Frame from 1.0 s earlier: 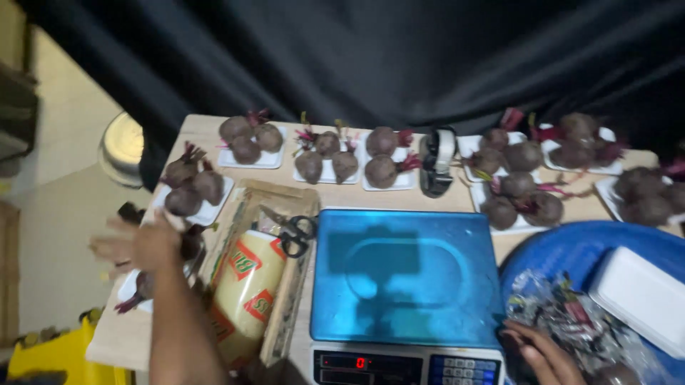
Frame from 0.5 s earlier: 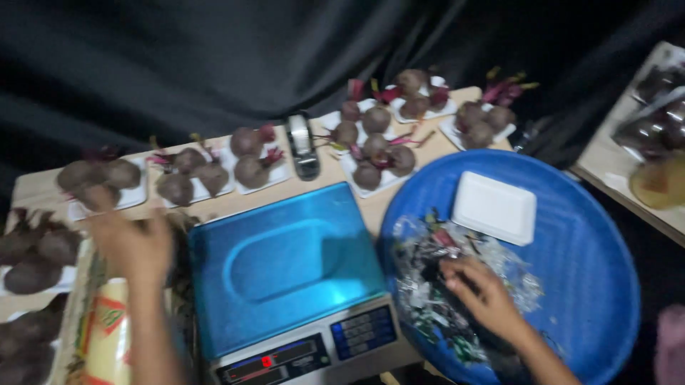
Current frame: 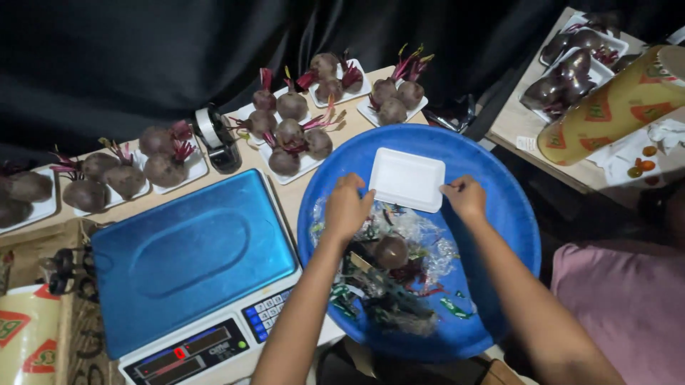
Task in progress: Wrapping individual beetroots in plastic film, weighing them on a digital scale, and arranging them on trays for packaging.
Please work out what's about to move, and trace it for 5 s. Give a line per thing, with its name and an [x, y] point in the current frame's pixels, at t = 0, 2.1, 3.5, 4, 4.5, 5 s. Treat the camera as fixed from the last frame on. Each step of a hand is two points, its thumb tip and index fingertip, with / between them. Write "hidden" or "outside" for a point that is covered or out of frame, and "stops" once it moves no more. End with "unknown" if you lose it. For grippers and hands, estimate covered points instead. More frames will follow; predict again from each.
white foam tray: [407, 179] [174, 253] stops
plastic-wrapped beetroot with red stalks: [391, 252] [377, 248] [356, 263] [354, 255] [350, 250] [336, 258]
green tape strip: hidden hidden [355, 243] [357, 228] [357, 225] [342, 229]
left hand: [371, 193]/[360, 186] [399, 258]/[373, 231] [383, 281]/[339, 244] [377, 278]/[341, 231] [366, 276]/[330, 229] [360, 273]/[320, 241]
right hand: [444, 188]/[452, 187] [567, 301]/[574, 292] [368, 252]/[365, 235] [370, 236]/[355, 219] [374, 233]/[360, 212] [370, 256]/[361, 252]

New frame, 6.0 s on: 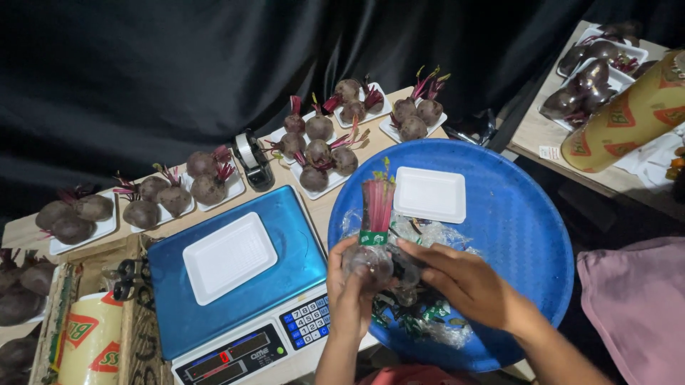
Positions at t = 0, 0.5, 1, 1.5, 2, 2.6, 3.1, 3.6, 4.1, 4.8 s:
plastic-wrapped beetroot with red stalks: [370, 259] [369, 259] [369, 257] [364, 258] [375, 254] [374, 254] [374, 254] [371, 246] [365, 242] [370, 249]
knife: [406, 260] [404, 254] [399, 249] [396, 251] [403, 243] [406, 235] hidden hidden hidden [422, 302]
green tape strip: [372, 237] [376, 236] [374, 232] [367, 234] [375, 235] [378, 237] [380, 238] [371, 227] [360, 222] [370, 234]
left hand: [366, 266]/[355, 241] [369, 263]/[360, 239] [373, 261]/[358, 239] [368, 267]/[352, 240] [386, 268]/[362, 230] [390, 267]/[364, 229] [389, 271]/[369, 228] [384, 256]/[358, 224] [366, 255]/[350, 220] [380, 266]/[355, 226]
right hand: [425, 270]/[402, 238] [414, 265]/[389, 219] [407, 261]/[391, 220] [400, 260]/[386, 217] [407, 251]/[408, 262] [415, 243]/[426, 264] [420, 239]/[424, 255] [401, 251]/[400, 253] [403, 246]/[410, 248] [397, 222]/[398, 231]

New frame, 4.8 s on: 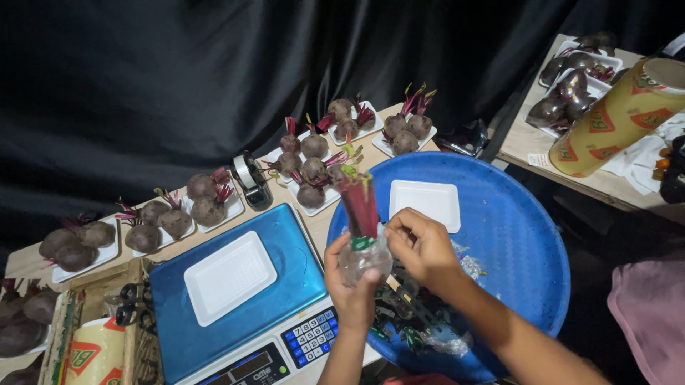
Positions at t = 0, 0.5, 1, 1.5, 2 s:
plastic-wrapped beetroot with red stalks: [364, 258] [394, 295] [368, 275] [398, 297] [343, 250]
green tape strip: [363, 243] [399, 284] [369, 254] [415, 252] [476, 253]
left hand: [373, 273]/[349, 237] [368, 305]/[390, 264] [350, 278]/[367, 252] [402, 288]/[401, 280] [332, 248]/[343, 237]
right hand: [389, 231]/[390, 239] [398, 209]/[402, 212] [400, 247]/[396, 249] [417, 226]/[409, 230] [476, 227]/[456, 241]

